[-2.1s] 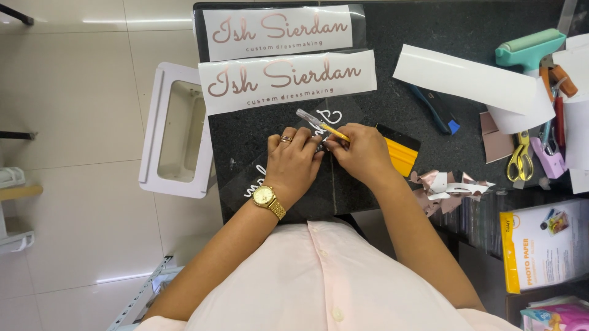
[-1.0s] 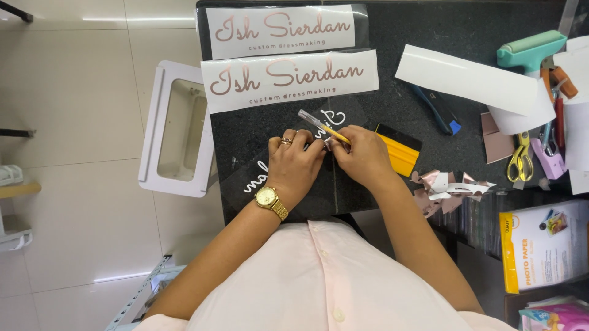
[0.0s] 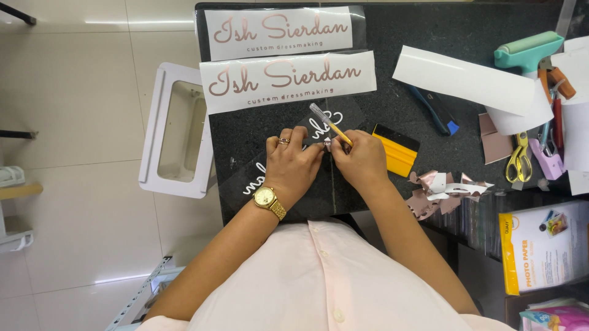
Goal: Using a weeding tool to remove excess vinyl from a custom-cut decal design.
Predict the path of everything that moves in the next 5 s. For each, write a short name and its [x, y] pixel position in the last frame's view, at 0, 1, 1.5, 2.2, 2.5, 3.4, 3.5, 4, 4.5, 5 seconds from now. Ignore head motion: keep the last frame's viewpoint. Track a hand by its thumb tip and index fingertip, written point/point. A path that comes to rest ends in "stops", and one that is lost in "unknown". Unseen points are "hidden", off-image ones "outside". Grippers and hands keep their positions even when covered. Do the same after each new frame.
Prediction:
yellow weeding pen: [335, 129] [340, 125] [338, 126] [336, 123] [332, 123] [323, 127] [325, 128] [323, 124] stops

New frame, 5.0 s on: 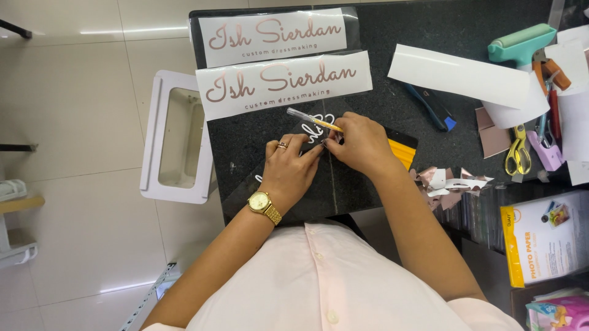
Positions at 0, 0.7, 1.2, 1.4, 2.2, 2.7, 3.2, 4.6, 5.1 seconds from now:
yellow weeding pen: [322, 123] [333, 122] [331, 123] [330, 123] [334, 122] [390, 129] [456, 166] [467, 151] [467, 151]
clear film with lettering decal: [294, 156] [294, 156] [294, 157] [294, 157] [294, 157] [292, 153] [296, 146] [288, 154] [275, 153]
white backing strip: [459, 76] [459, 76] [459, 76] [459, 76] [459, 76] [459, 76] [459, 76] [445, 75] [373, 78]
small rose-gold vinyl scrap: hidden [330, 141] [328, 140] [329, 140] [330, 141] [366, 140] [424, 175] hidden hidden
left hand: [317, 157]/[322, 147] [316, 159]/[319, 143] [315, 158]/[320, 141] [314, 159]/[321, 140] [315, 158]/[319, 149] [313, 161]/[318, 149] [313, 160]/[319, 147] [187, 169]/[167, 168] [206, 184]/[202, 181]
right hand: [329, 142]/[335, 142] [332, 140]/[336, 142] [330, 142]/[336, 142] [330, 141]/[336, 142] [337, 141]/[339, 144] [370, 152]/[373, 146] [424, 181]/[435, 176] [483, 104]/[479, 67] [414, 106]/[398, 85]

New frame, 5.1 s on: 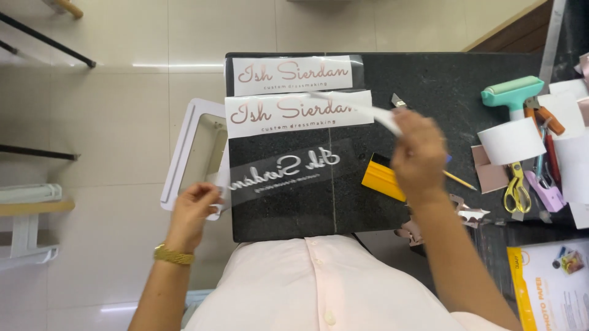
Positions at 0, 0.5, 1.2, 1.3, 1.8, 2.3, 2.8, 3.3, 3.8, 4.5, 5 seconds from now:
clear film with lettering decal: [283, 171] [100, 191] [236, 110] [248, 108] [295, 79] [320, 77] [315, 84] [316, 140] [299, 176] stops
white backing strip: [368, 110] [290, 178] [295, 180] stops
left hand: [219, 192]/[217, 188] [35, 201]/[31, 204] [215, 112]/[227, 128] [222, 149]/[228, 154] [254, 148]/[278, 136] [260, 137]/[285, 131] [253, 130]/[280, 121] [235, 181]/[235, 181] [235, 194]/[234, 197] [234, 198]/[230, 197] [233, 200]/[232, 198]
right hand: [403, 135]/[388, 117] [321, 197]/[302, 175] [244, 107]/[251, 132] [269, 84]/[262, 106] [328, 21]/[330, 31] [366, 45]/[381, 44] [363, 54]/[377, 48] [401, 126]/[402, 119] [359, 165]/[363, 164] [356, 171]/[362, 169] [354, 169]/[359, 169]

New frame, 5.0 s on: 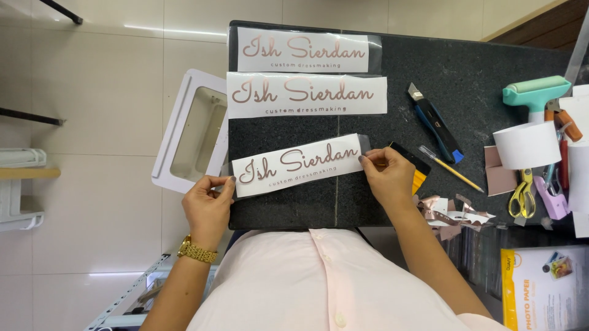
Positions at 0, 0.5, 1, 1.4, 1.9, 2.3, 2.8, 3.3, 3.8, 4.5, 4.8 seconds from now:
clear film with lettering decal: [300, 165] [299, 164] [300, 163] [302, 161] [303, 166] [321, 155] [451, 67] [446, 65] stops
white backing strip: [297, 165] [297, 162] [298, 162] [299, 163] [302, 174] [336, 158] [457, 66] [447, 65] stops
clear film with lettering decal: [306, 95] [306, 95] [306, 95] [306, 95] [306, 95] [306, 95] [307, 99] [304, 104] [287, 141] [296, 138] [290, 137]
long white backing strip: [306, 96] [306, 96] [306, 96] [306, 96] [306, 96] [306, 96] [306, 100] [300, 106] [286, 142] [296, 140] [290, 138]
left hand: [231, 184]/[230, 182] [232, 181]/[230, 179] [232, 175]/[229, 176] [234, 175]/[229, 176] [254, 184]/[246, 188] [256, 150]/[249, 153] [255, 91]/[210, 86] [243, 108]/[229, 103] [223, 159]/[207, 146] [315, 165]/[310, 147] [356, 170]/[355, 169]
right hand: [362, 160]/[368, 160] [359, 161]/[364, 162] [361, 162]/[378, 149] [248, 215]/[251, 173] [320, 175]/[310, 113] [349, 144]/[344, 149] [482, 53]/[459, 54] [413, 76]/[415, 57] [358, 131]/[375, 98] [373, 156]/[376, 145] [365, 162]/[369, 154]

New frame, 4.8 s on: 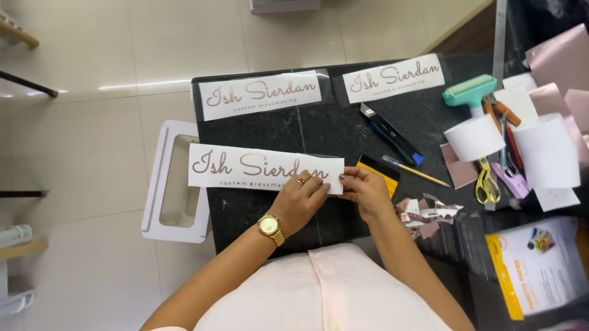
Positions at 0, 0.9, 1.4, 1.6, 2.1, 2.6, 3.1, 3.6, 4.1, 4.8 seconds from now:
yellow weeding pen: [416, 172] [416, 172] [416, 172] [416, 172] [416, 172] [411, 169] [433, 156] [346, 231] [350, 203] [330, 238]
clear film with lettering decal: [266, 168] [172, 122] [151, 174] [271, 159] [254, 181] [262, 204] [260, 203] [262, 200] [269, 195] [272, 195]
long white backing strip: [266, 169] [294, 140] [291, 133] stops
left hand: [328, 188]/[327, 187] [113, 121]/[119, 122] [62, 167]/[56, 112] [239, 165]/[248, 141] [180, 165]/[176, 150] [198, 210]/[186, 203] [196, 211]/[195, 206] [194, 205]/[194, 202] [228, 213]/[232, 211] [298, 247]/[294, 216]
right hand: [338, 178]/[341, 170] [366, 129]/[368, 122] [365, 119]/[363, 116] [355, 124]/[341, 120] [339, 212]/[331, 194] [428, 189]/[416, 173] [454, 172]/[451, 172] [326, 220]/[329, 214] [341, 189]/[337, 186] [308, 220]/[307, 211]

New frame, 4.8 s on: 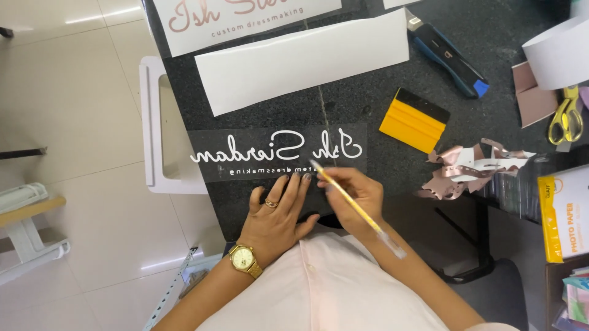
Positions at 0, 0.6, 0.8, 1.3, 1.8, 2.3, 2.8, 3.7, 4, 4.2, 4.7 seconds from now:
yellow weeding pen: [357, 208] [342, 212] [341, 211] [336, 212] [343, 211] [358, 216] [370, 215] [363, 222] stops
left hand: [316, 216]/[309, 179] [318, 218]/[308, 181] [318, 218]/[308, 180] [317, 218]/[308, 180] [315, 218]/[309, 181] [297, 205]/[301, 184] [295, 166]/[301, 163] [302, 161]/[303, 160] stops
right hand: [326, 184]/[325, 172] [314, 178]/[315, 183] [313, 177]/[315, 183] [312, 177]/[314, 182] [313, 178]/[315, 182] stops

